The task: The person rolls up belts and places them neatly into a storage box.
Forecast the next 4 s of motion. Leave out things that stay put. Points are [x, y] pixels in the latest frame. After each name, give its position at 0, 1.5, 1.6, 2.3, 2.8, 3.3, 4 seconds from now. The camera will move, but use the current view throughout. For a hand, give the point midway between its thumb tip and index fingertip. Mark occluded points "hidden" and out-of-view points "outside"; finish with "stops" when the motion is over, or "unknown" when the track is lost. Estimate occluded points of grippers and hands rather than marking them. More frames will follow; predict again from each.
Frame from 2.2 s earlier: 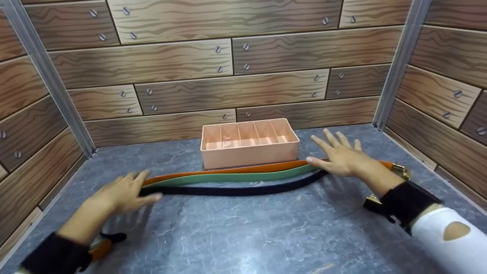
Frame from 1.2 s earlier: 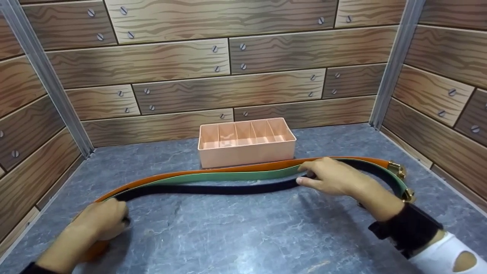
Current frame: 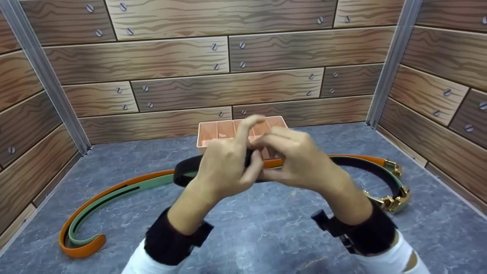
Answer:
black belt with gold buckle: [250, 161] [249, 157] [250, 156] [266, 155] [269, 156] [268, 155] [258, 160]
left hand: [265, 141] [270, 165] [273, 165] [268, 166] [270, 165] [273, 163] [276, 169]
right hand: [259, 164] [258, 168] [260, 165] [274, 159] [278, 161] [276, 163] [262, 174]

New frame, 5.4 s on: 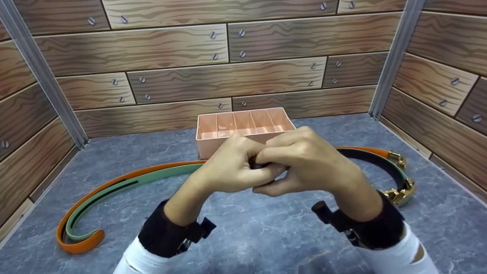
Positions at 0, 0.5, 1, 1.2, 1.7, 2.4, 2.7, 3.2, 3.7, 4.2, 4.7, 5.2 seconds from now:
black belt with gold buckle: [258, 164] [258, 160] [259, 157] [257, 160] [260, 159] [259, 162] [259, 162] [256, 163] [259, 160] [267, 168] [258, 160] [259, 158]
right hand: [267, 179] [264, 177] [265, 172] [263, 174] [269, 175] [269, 177] [262, 173] [264, 178] [268, 174] [277, 177] [268, 173] [268, 176]

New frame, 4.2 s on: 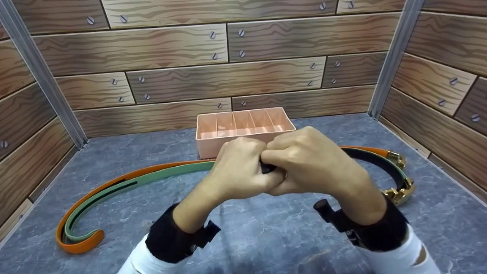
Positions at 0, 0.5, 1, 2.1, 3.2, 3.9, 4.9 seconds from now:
black belt with gold buckle: [267, 167] [259, 159] [260, 158] [262, 161] [264, 156] [264, 157] [274, 170]
left hand: [275, 172] [282, 169] [283, 169] [278, 172] [288, 170] [285, 171] [285, 173]
right hand: [278, 177] [268, 172] [268, 175] [273, 172] [272, 175] [276, 176] [278, 179]

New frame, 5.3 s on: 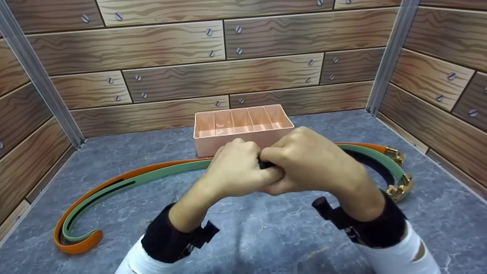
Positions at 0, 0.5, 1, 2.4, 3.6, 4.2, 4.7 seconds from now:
black belt with gold buckle: [266, 164] [274, 167] [263, 165] [262, 156] [266, 165] [277, 160] [263, 159]
left hand: [271, 174] [284, 168] [273, 175] [287, 171] [287, 178] [284, 164] [282, 172]
right hand: [277, 179] [275, 175] [276, 183] [275, 175] [278, 180] [273, 168] [278, 174]

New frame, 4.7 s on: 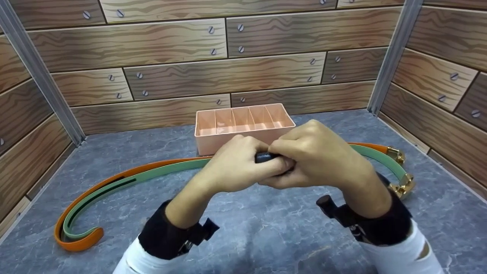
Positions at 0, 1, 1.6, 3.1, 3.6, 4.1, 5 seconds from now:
black belt with gold buckle: [266, 158] [266, 159] [263, 154] [263, 158] [267, 145] [265, 152] [264, 144]
left hand: [284, 171] [282, 172] [284, 170] [282, 171] [277, 147] [283, 163] [277, 148]
right hand: [281, 173] [283, 174] [273, 174] [274, 175] [273, 150] [279, 165] [269, 151]

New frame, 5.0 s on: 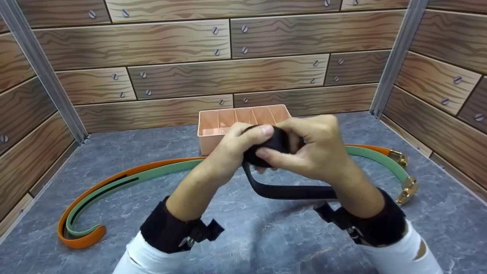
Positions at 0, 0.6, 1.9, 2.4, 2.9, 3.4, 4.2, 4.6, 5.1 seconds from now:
black belt with gold buckle: [269, 145] [267, 152] [275, 153] [271, 155] [266, 159] [274, 156] [282, 134] stops
left hand: [281, 148] [284, 163] [287, 153] [288, 156] [279, 173] [288, 178] [293, 143] [285, 149] [287, 148]
right hand: [274, 151] [279, 166] [275, 160] [281, 160] [279, 177] [288, 163] [296, 137] [288, 144] [291, 139]

